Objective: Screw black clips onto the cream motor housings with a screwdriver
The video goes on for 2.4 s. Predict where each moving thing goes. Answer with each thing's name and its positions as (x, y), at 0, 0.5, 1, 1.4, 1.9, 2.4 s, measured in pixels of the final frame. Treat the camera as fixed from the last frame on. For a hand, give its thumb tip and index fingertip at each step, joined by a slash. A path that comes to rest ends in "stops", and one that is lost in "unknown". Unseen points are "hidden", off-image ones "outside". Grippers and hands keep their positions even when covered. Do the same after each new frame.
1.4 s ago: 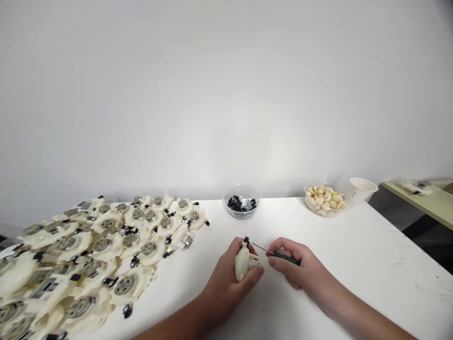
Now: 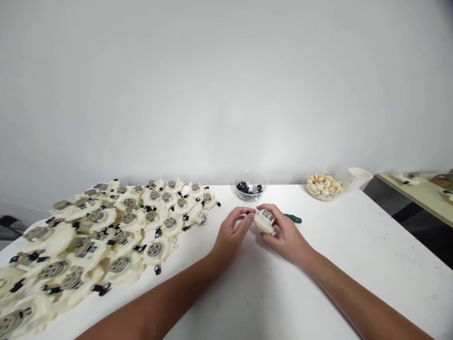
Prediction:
cream motor housing with black clip: (264, 222) (267, 217) (269, 224) (269, 226) (266, 231) (266, 224)
left hand: (252, 215)/(256, 213) (254, 219)/(254, 215) (265, 237)/(271, 233) (263, 236)/(270, 236) (256, 229)/(254, 235) (252, 224)/(237, 243)
right hand: (267, 235)/(257, 211) (270, 231)/(266, 201) (272, 240)/(262, 216) (272, 240)/(261, 218) (267, 241)/(254, 224) (278, 218)/(268, 211)

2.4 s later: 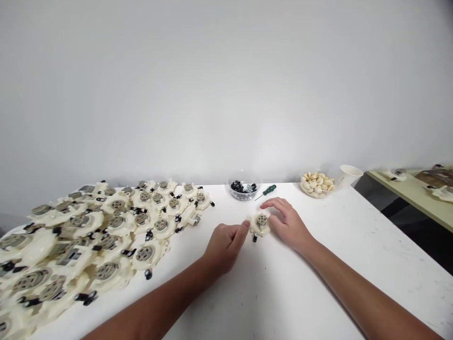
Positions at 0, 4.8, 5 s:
cream motor housing: hidden (341, 260) (258, 242)
left hand: (246, 224)/(231, 243) (265, 250)/(261, 217) (265, 255)/(264, 223)
right hand: (272, 217)/(262, 211) (334, 263)/(323, 243) (277, 231)/(270, 224)

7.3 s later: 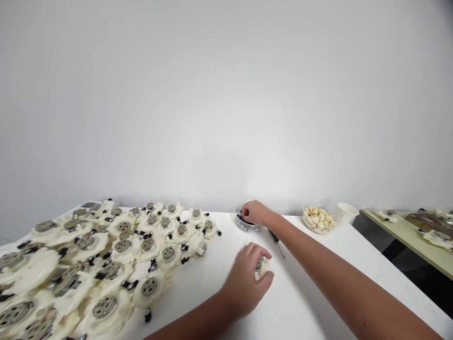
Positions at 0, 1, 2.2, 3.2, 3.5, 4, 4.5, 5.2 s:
cream motor housing: (261, 267) (252, 254) (243, 238) stops
small black clip: (245, 212) (270, 248) (267, 253) stops
left hand: (266, 274)/(270, 262) (265, 255)/(261, 244) (269, 252)/(269, 255) (269, 250)/(268, 252) (267, 251)/(266, 252) (266, 250)/(267, 252) (266, 250)/(268, 254) (268, 251)/(269, 256)
right hand: (241, 219)/(242, 216) (270, 238)/(268, 241) (270, 246)/(268, 246) (270, 250)/(270, 252) (270, 250)/(270, 252) (274, 252)/(271, 254) stops

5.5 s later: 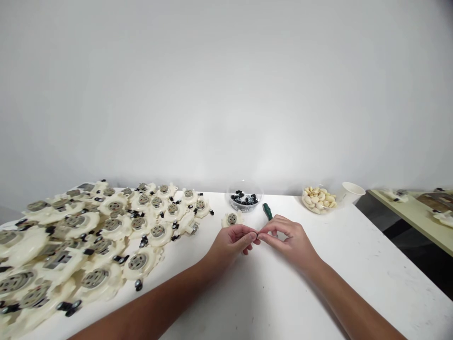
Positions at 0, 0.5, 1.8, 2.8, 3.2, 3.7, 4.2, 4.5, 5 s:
left hand: (257, 234)/(258, 238) (254, 231)/(257, 236) (255, 232)/(258, 238) (257, 234)/(258, 237) (256, 235)/(256, 235) (254, 234)/(253, 231) (249, 225)/(252, 228) (253, 227)/(256, 228) (252, 227)/(256, 229)
right hand: (261, 235)/(261, 238) (263, 235)/(258, 233) (267, 229)/(262, 232) (299, 257)/(299, 262) (271, 247)/(271, 252) (251, 245)/(253, 251) (261, 227)/(258, 226) stops

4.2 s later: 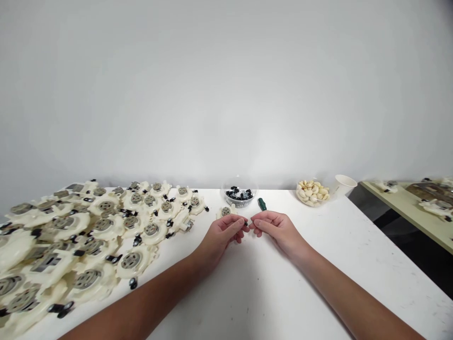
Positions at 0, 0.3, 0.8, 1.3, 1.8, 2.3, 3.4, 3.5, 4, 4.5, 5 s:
left hand: (243, 220)/(247, 223) (246, 222)/(250, 223) (246, 222)/(250, 224) (249, 229)/(247, 218) (249, 230)/(234, 233) (249, 230)/(232, 233) (248, 228)/(248, 222) (248, 227)/(249, 224) (248, 228)/(246, 225) stops
right hand: (255, 222)/(252, 221) (254, 223)/(249, 226) (254, 224)/(250, 224) (252, 226)/(250, 226) (253, 227)/(250, 229) (259, 221)/(253, 230) (258, 239)/(261, 241) (259, 233)/(256, 233) (256, 227)/(246, 222) stops

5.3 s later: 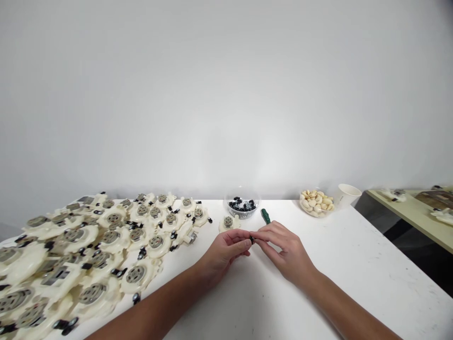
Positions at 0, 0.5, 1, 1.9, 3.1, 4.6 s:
right hand: (261, 240)/(248, 234) (260, 242)/(247, 235) (258, 243)/(252, 241) (256, 242)/(253, 243) (256, 241)/(255, 253) (256, 240)/(260, 254)

